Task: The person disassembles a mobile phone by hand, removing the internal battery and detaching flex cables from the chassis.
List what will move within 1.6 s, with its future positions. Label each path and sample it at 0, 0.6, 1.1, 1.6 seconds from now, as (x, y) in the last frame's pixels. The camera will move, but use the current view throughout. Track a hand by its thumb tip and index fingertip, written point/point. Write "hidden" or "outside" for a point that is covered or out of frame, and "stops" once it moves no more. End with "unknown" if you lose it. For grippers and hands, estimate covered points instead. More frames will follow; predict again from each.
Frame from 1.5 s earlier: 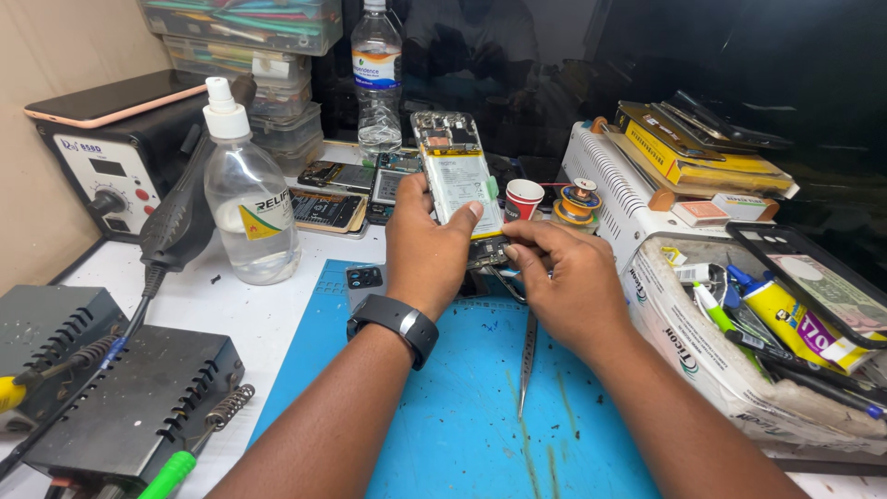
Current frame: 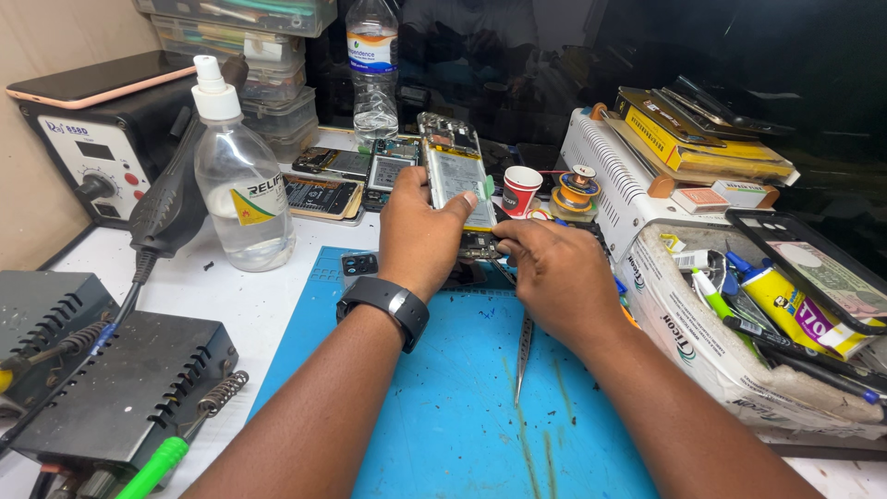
opened phone chassis with battery: (459, 186) (455, 178) (463, 157) (471, 157)
left hand: (469, 197)/(442, 178) (465, 185)/(446, 167) (467, 186)/(451, 154) (472, 185)/(459, 153)
right hand: (510, 244)/(498, 229) (518, 230)/(510, 218) (523, 225)/(511, 213) (519, 223)/(509, 213)

